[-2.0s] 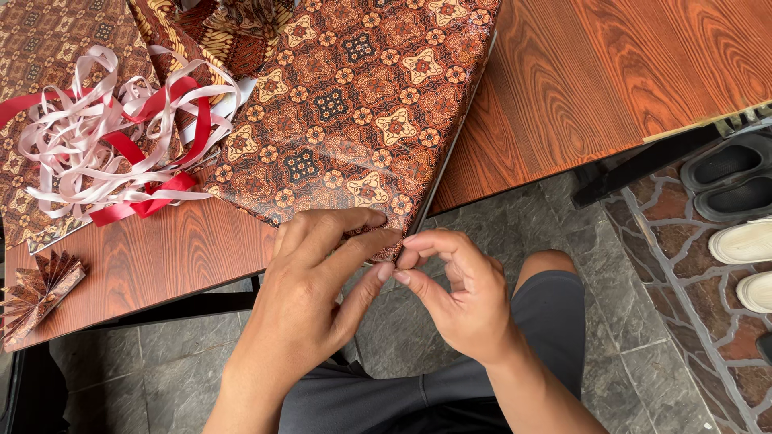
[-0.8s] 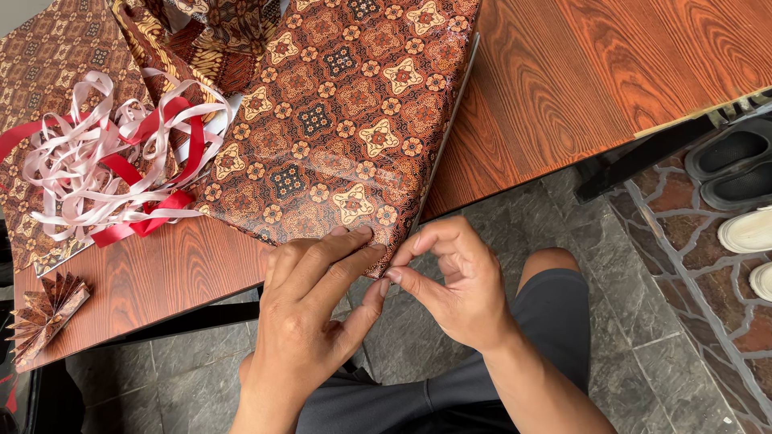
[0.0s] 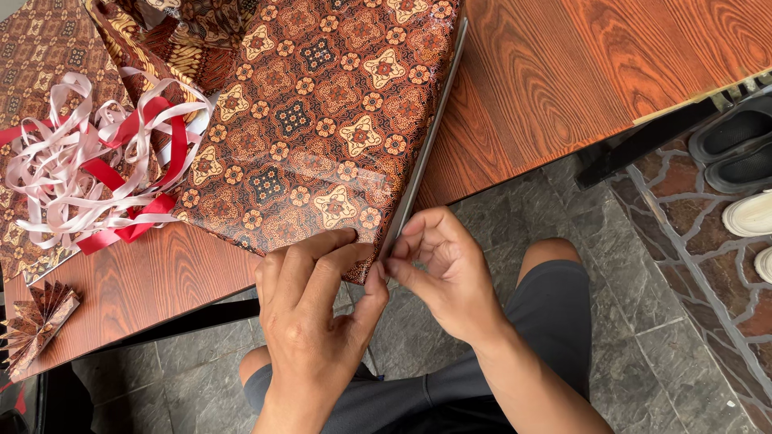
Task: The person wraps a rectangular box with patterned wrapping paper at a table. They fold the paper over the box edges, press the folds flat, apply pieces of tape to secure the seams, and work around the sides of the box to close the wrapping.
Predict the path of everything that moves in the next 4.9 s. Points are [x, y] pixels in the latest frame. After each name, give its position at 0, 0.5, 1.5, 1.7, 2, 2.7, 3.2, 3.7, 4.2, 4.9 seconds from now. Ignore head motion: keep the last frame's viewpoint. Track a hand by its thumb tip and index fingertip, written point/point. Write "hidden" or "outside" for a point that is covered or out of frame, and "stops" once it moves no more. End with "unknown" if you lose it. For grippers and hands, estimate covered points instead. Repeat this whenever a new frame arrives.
box wrapped in brown batik paper: [321, 116] [323, 112] [327, 111] [327, 111] [328, 112] [327, 109] [319, 112] [320, 114] [318, 114] [307, 124]
left hand: [377, 271]/[365, 247] [380, 269]/[367, 246] [377, 269]/[367, 245] [375, 270]/[366, 246] [375, 269]/[367, 247] [357, 272]/[361, 248] [353, 276]/[355, 251] [375, 312]/[364, 301] [372, 297]/[361, 282] [379, 303]/[366, 283]
right hand: [389, 264]/[403, 235] [389, 280]/[389, 253] [384, 270]/[397, 251] [391, 265]/[401, 246] [384, 274]/[397, 251] [391, 277]/[390, 267] [398, 278]/[395, 282] [407, 283]/[399, 292] [406, 279]/[401, 255] [392, 285]/[397, 277]

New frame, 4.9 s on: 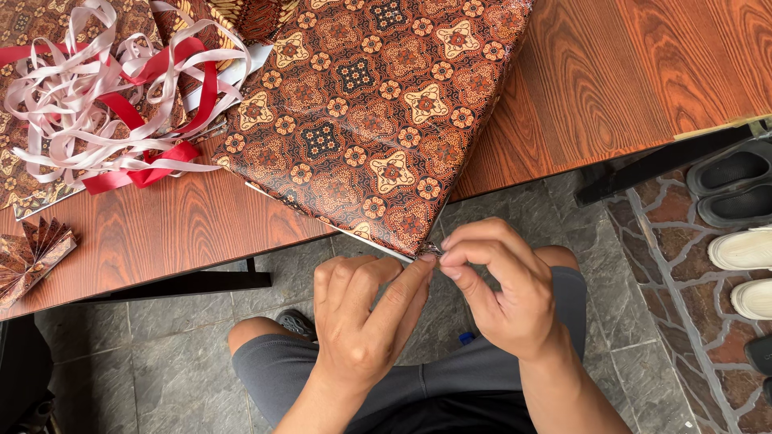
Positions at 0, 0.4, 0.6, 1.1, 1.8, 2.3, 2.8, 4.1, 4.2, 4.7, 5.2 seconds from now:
box wrapped in brown batik paper: [385, 81] [381, 75] [381, 77] [383, 76] [385, 74] [387, 74] [393, 71] [390, 74] [390, 76] [390, 77] [379, 123]
left hand: [426, 278]/[425, 254] [427, 270]/[422, 252] [417, 282]/[399, 265] [380, 267]/[376, 256] [382, 272]/[383, 261] [383, 278]/[386, 267] [411, 293]/[408, 280] [420, 258]/[403, 237] [419, 258]/[402, 237] [418, 260]/[401, 241] [407, 280]/[379, 256]
right hand: [441, 262]/[450, 254] [445, 257]/[442, 248] [468, 243]/[449, 234] [430, 259]/[434, 234] [427, 250]/[432, 241] [432, 255]/[434, 245] [433, 260]/[442, 250] [421, 265]/[434, 266] [421, 265]/[429, 267] [422, 282]/[426, 288] [424, 301]/[432, 304]

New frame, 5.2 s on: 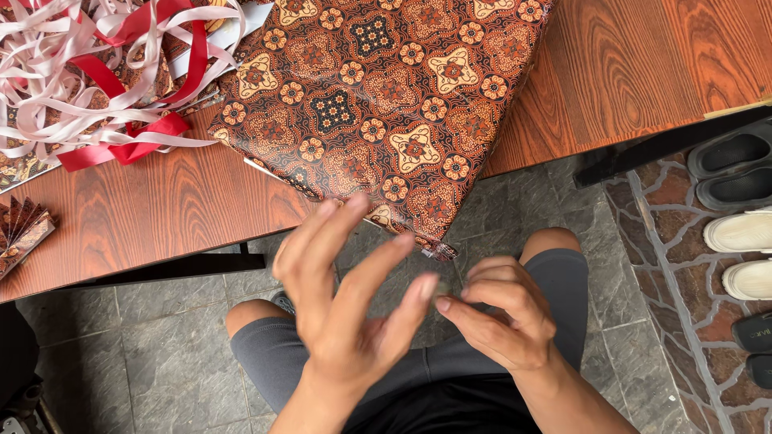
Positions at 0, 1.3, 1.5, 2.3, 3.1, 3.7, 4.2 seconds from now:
small piece of clear tape: hidden [450, 326] [448, 331] hidden [418, 351] [436, 363] [441, 370]
left hand: [422, 275]/[395, 251] [423, 368]/[429, 373] [431, 367]/[437, 365] [438, 375]/[440, 360] [418, 361]/[400, 335] [434, 382]/[424, 358] [435, 388]/[426, 352]
right hand: [433, 294]/[443, 300] [453, 341]/[460, 337] [447, 343]/[458, 339] [437, 390]/[437, 376] [464, 388]/[458, 383] [440, 366]/[443, 364] [448, 361]/[443, 367]

